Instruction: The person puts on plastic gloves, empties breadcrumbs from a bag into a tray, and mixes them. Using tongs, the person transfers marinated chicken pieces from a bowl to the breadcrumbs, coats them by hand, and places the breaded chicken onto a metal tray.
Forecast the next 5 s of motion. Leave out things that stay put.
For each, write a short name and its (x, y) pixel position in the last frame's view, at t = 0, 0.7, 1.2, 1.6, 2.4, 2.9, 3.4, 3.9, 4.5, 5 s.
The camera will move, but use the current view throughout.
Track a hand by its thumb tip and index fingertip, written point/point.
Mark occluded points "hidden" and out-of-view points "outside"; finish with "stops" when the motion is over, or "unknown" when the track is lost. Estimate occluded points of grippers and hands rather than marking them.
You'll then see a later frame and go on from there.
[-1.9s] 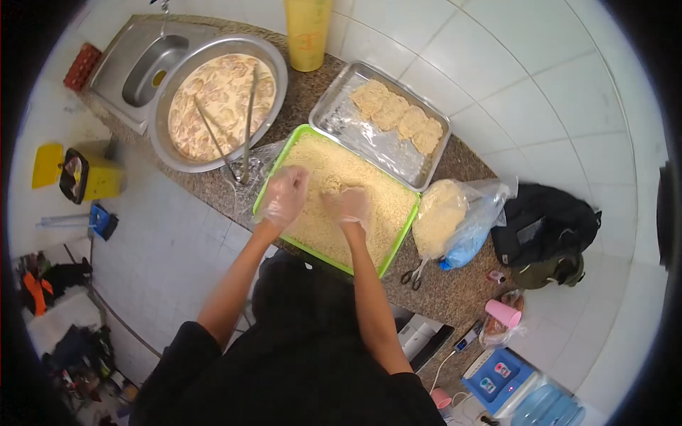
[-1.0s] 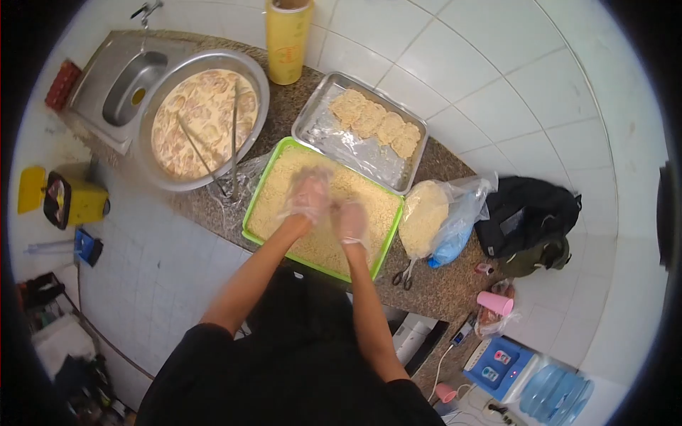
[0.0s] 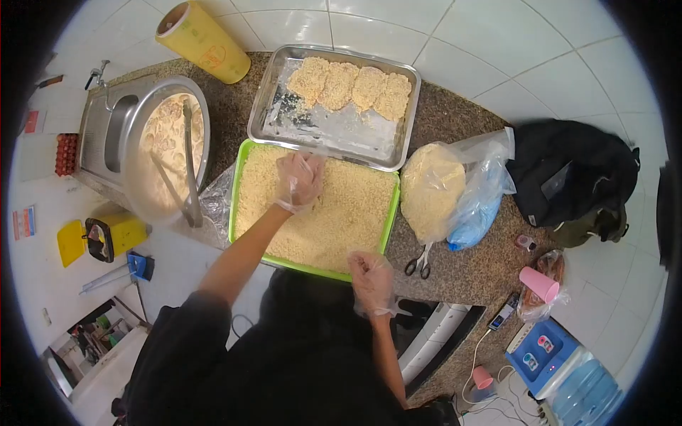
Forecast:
breaded chicken piece: (304, 170) (317, 200) (287, 196) (270, 117) (284, 77) stops
left hand: (320, 167)/(320, 164) (265, 172)/(263, 167) (251, 236)/(254, 223) (272, 185)/(262, 164) (270, 213)/(270, 194) (262, 218)/(267, 205) (258, 200)/(255, 206) (240, 215)/(240, 228) (234, 199)/(250, 220) (271, 197)/(299, 192)
right hand: (353, 261)/(354, 258) (308, 194)/(324, 196) (284, 207)/(303, 200) (266, 116)/(281, 106) (308, 147)/(301, 134) (316, 203)/(315, 195) (306, 212)/(310, 205) (321, 210)/(324, 208) (313, 211)/(313, 212) (318, 198)/(314, 189)

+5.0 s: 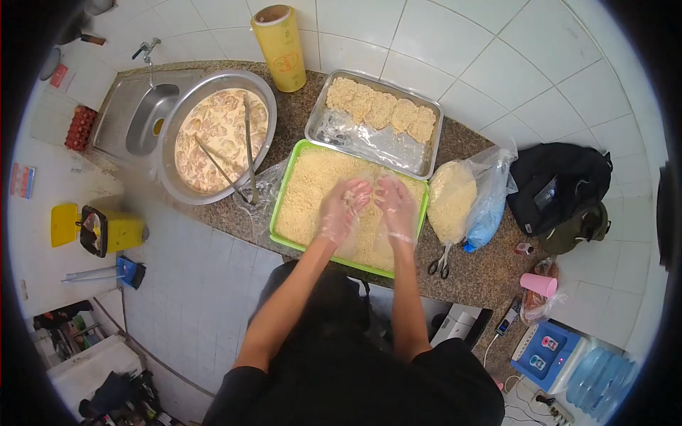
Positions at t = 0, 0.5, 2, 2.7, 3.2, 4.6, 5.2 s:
metal tongs: (238, 160) (238, 160) (238, 160) (239, 147) (224, 160) (256, 140) (294, 172)
marinated chicken piece: hidden hidden hidden hidden hidden (232, 124) (261, 134)
left hand: (342, 179)/(361, 181) (330, 172)/(335, 172) (115, 259)/(123, 257) (151, 173)/(159, 173) (157, 173)/(163, 176) (154, 171)/(162, 175) (153, 167)/(162, 171)
right hand: (382, 183)/(374, 179) (379, 191)/(366, 192) (92, 214)/(95, 226) (229, 160)/(240, 138) (206, 171)/(223, 168) (231, 152)/(269, 158) (271, 213)/(311, 225)

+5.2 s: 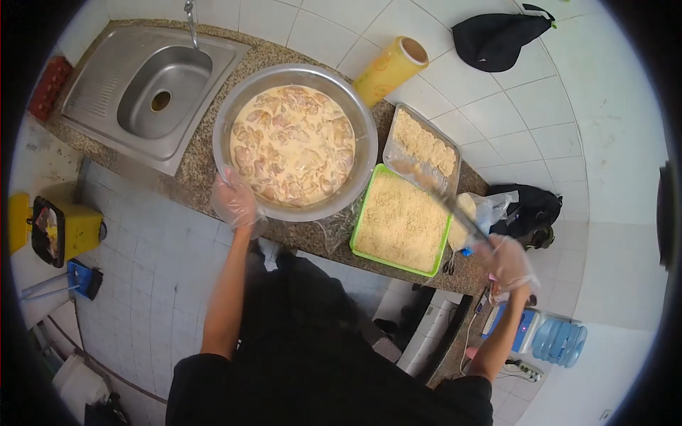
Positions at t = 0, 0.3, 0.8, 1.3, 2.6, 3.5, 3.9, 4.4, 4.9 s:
metal tongs: (460, 216) (449, 228) (370, 177) (397, 174) (391, 182) (391, 176) (381, 175) (374, 180) (430, 198)
marinated chicken piece: (407, 170) (385, 226) stops
marinated chicken piece: hidden hidden (319, 157) (347, 126) (345, 132) (337, 138) (335, 136) (332, 137) (376, 146)
right hand: (475, 247)/(487, 252) (449, 251)/(468, 254) (364, 182)/(387, 191) (395, 185)/(415, 189) (382, 187)/(400, 195) (382, 178)/(395, 186) (385, 191)/(391, 196) (377, 196)/(380, 196) (431, 215)/(434, 230)

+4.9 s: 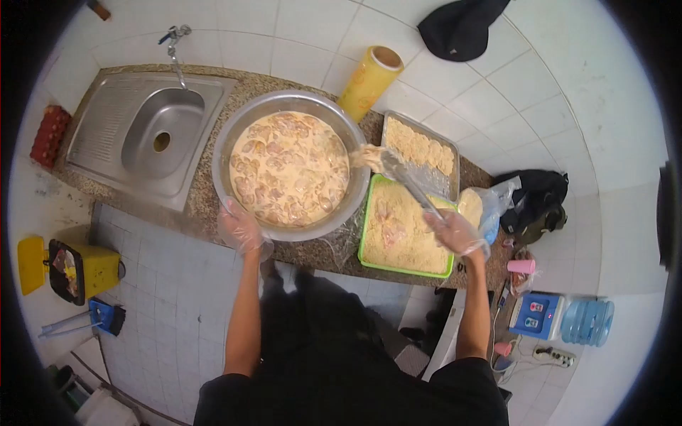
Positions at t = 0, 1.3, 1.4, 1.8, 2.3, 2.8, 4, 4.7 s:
metal tongs: (422, 199) (359, 152) (363, 152) (347, 205) (346, 174) (318, 195) (451, 240) (370, 180)
marinated chicken piece: (369, 158) (389, 211) stops
right hand: (426, 215)/(434, 230) (354, 154)/(369, 161) (361, 157)/(377, 163) (356, 210)/(371, 208) (344, 180)/(359, 181) (327, 202)/(334, 200) (448, 252)/(452, 260) (363, 181)/(379, 189)

